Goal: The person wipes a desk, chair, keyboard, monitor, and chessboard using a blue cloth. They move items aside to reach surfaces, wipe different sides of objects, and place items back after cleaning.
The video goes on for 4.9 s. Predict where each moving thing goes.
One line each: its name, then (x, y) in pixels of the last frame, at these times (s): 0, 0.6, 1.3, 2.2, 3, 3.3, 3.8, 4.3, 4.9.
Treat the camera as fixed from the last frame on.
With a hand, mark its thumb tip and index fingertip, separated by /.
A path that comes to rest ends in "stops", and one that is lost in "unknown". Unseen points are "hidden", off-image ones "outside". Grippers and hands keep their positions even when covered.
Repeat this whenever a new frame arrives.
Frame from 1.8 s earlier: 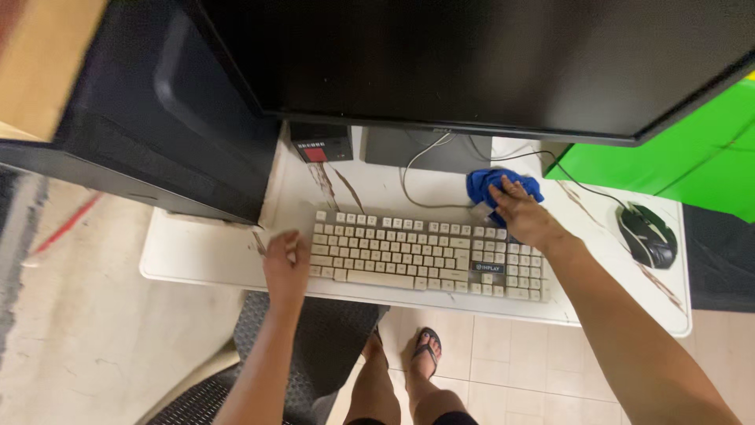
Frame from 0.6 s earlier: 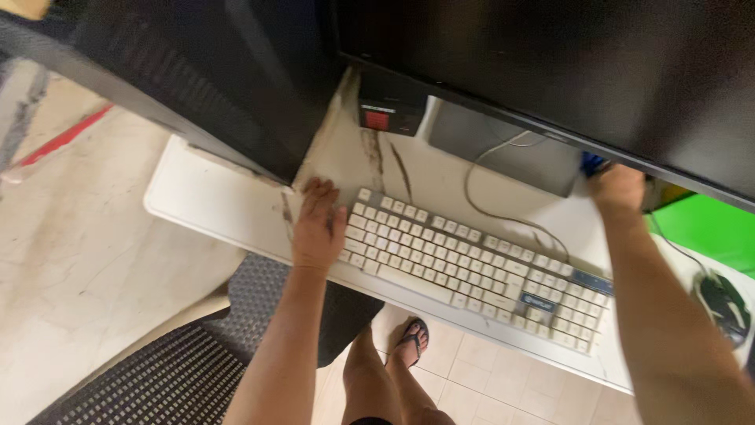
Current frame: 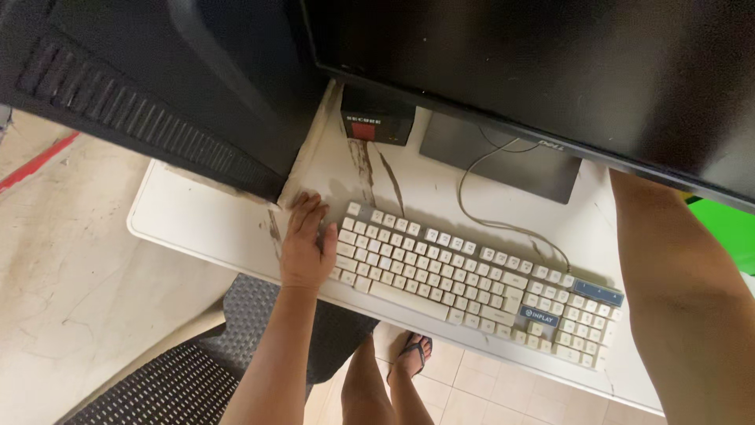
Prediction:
blue cloth: (582, 177) (579, 191) (553, 165) (513, 193) (498, 156) (429, 124) (428, 142) (428, 160) (451, 175)
left hand: (331, 223)/(326, 207) (333, 228)/(327, 212) (331, 227)/(323, 210) (330, 222)/(324, 205) (327, 220)/(320, 204) (323, 219)/(315, 201) (323, 218)/(315, 199) (323, 218)/(316, 199) (367, 199)/(324, 165)
right hand: (609, 71)/(602, 62) (574, 211)/(582, 184) (558, 121)/(558, 116) (521, 211)/(512, 189) (528, 157)/(529, 141) (446, 140)/(443, 114) (440, 81)/(446, 58) (431, 199)/(419, 173) (449, 202)/(442, 176)

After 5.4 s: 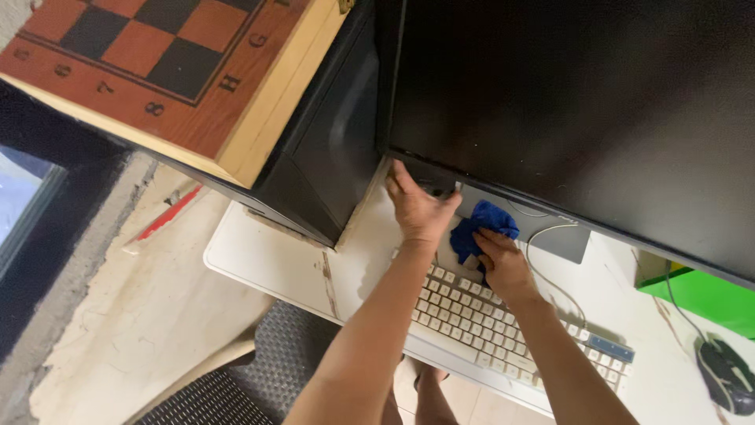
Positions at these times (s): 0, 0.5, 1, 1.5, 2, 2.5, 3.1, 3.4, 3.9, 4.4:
blue cloth: (481, 228) (473, 238) (379, 179) (463, 203) hidden hidden hidden (450, 186) (447, 228) (408, 197)
small black power box with red switch: (433, 183) (405, 203) (386, 219) (394, 202) (396, 199) (400, 198) (401, 204) (399, 187) (429, 172) (422, 181)
left hand: (460, 191)/(393, 156) (411, 241)/(364, 193) (399, 249)/(351, 203) (400, 238)/(343, 194) (401, 239)/(345, 197) (401, 235)/(348, 201) (393, 251)/(347, 204) (406, 226)/(358, 179) (444, 184)/(399, 138) (384, 348)/(364, 315)
right hand: (482, 258)/(476, 233) (482, 237)/(483, 218) (397, 201)/(403, 194) (474, 184)/(473, 176) (449, 135)/(454, 128) (444, 130)/(446, 122) (447, 181)/(443, 174) (463, 203)/(457, 194) (450, 228)/(459, 212) (381, 217)/(371, 202)

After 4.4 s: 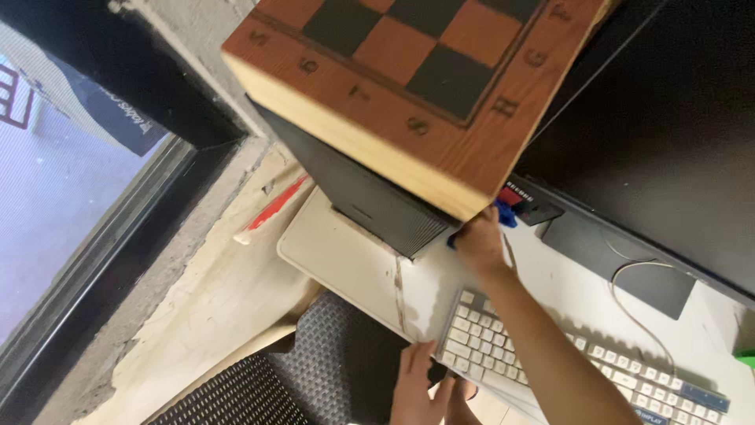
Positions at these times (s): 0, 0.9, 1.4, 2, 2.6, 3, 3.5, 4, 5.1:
blue cloth: (500, 216) (580, 272) outside (548, 422) (443, 292) (344, 234) (404, 313) (560, 415) outside
white keyboard: (566, 375) (566, 375) (566, 375) (598, 403) (539, 363) (539, 363) (539, 363) (580, 360) outside
left hand: (448, 377)/(431, 335) (481, 382)/(453, 335) (494, 382)/(455, 333) (455, 366)/(419, 324) (345, 396)/(310, 367) (341, 387)/(308, 357) (372, 363)/(352, 328) (463, 278)/(449, 238) outside
right hand: (463, 232)/(455, 213) (586, 299)/(583, 275) outside (552, 421)/(567, 395) (419, 308)/(424, 283) (332, 261)/(327, 234) (410, 362)/(398, 335) outside outside

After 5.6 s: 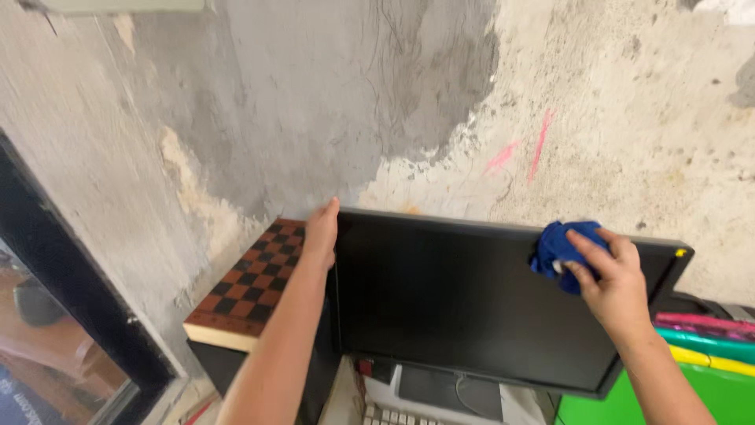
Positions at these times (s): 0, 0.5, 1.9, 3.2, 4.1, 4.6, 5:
blue cloth: (564, 251) (376, 211) (686, 271) (494, 368) (352, 328) (345, 274) (359, 344)
left hand: (336, 191)/(331, 194) (325, 193)/(338, 197) (534, 222)/(513, 209) (401, 215)/(379, 196) (366, 205)/(359, 194) (319, 206)/(340, 214) (337, 218)/(340, 215)
right hand: (566, 261)/(569, 231) (378, 225)/(361, 201) (687, 277)/(722, 253) (505, 356)/(515, 362) (345, 343)/(343, 326) (345, 288)/(342, 265) (371, 358)/(355, 340)

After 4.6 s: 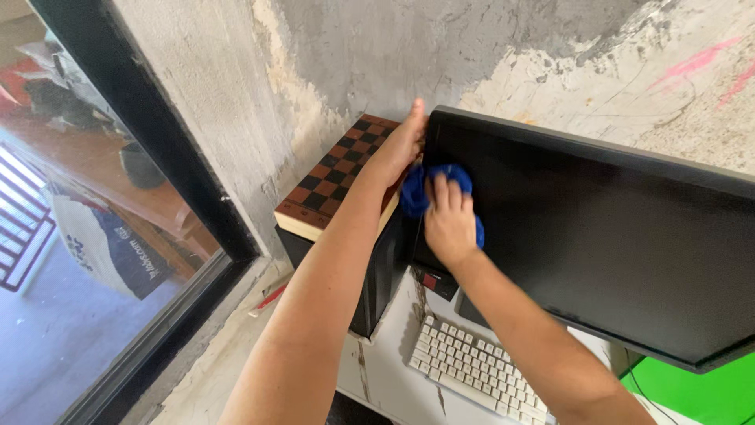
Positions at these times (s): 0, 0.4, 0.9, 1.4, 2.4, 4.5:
blue cloth: (432, 192) (427, 265) (487, 175) (528, 276) (631, 224) hidden
left hand: (420, 104)/(439, 118) (441, 124)/(440, 120) (443, 120)/(440, 114) (444, 119)/(441, 112) (499, 100)/(469, 57) (328, 270)/(298, 262)
right hand: (430, 208)/(431, 181) (438, 281)/(424, 260) (503, 200)/(493, 165) (539, 293)/(520, 261) (646, 236)/(638, 199) unknown

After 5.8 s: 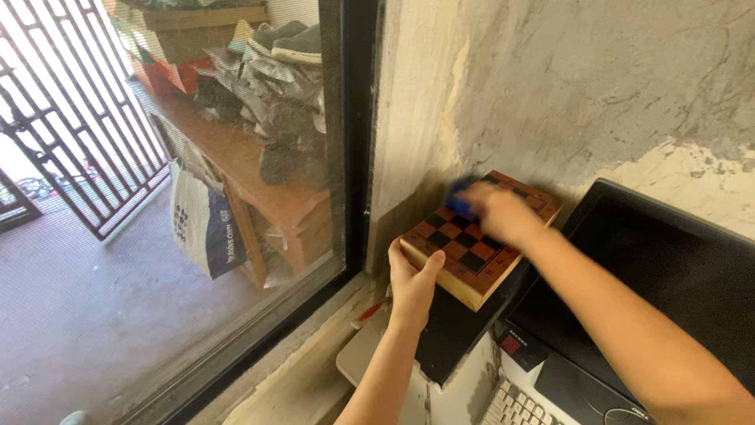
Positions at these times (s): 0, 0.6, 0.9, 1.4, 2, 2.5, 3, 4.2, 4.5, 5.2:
blue cloth: (462, 197) (475, 220) (494, 205) (453, 201) (485, 210) (525, 215) (451, 373) (492, 295) (479, 240) (527, 194)
folding wooden chessboard: (478, 236) (488, 243) (466, 248) (476, 312) (441, 313) (447, 281) (438, 273) (403, 283) (374, 294) (371, 286)
left hand: (441, 254)/(408, 235) (439, 260)/(405, 239) (425, 257)/(391, 242) (420, 307)/(386, 283) (366, 347)/(347, 322) (362, 306)/(359, 286) (363, 305)/(351, 284) (311, 341)/(288, 309) (285, 366)/(266, 327) (298, 349)/(270, 321)
right hand: (486, 222)/(460, 201) (494, 243)/(476, 217) (504, 219)/(497, 200) (468, 216)/(444, 195) (478, 198)/(464, 187) (529, 222)/(540, 201) (471, 339)/(456, 324) (495, 260)/(470, 255) (475, 234)/(465, 210) (527, 188)/(541, 188)

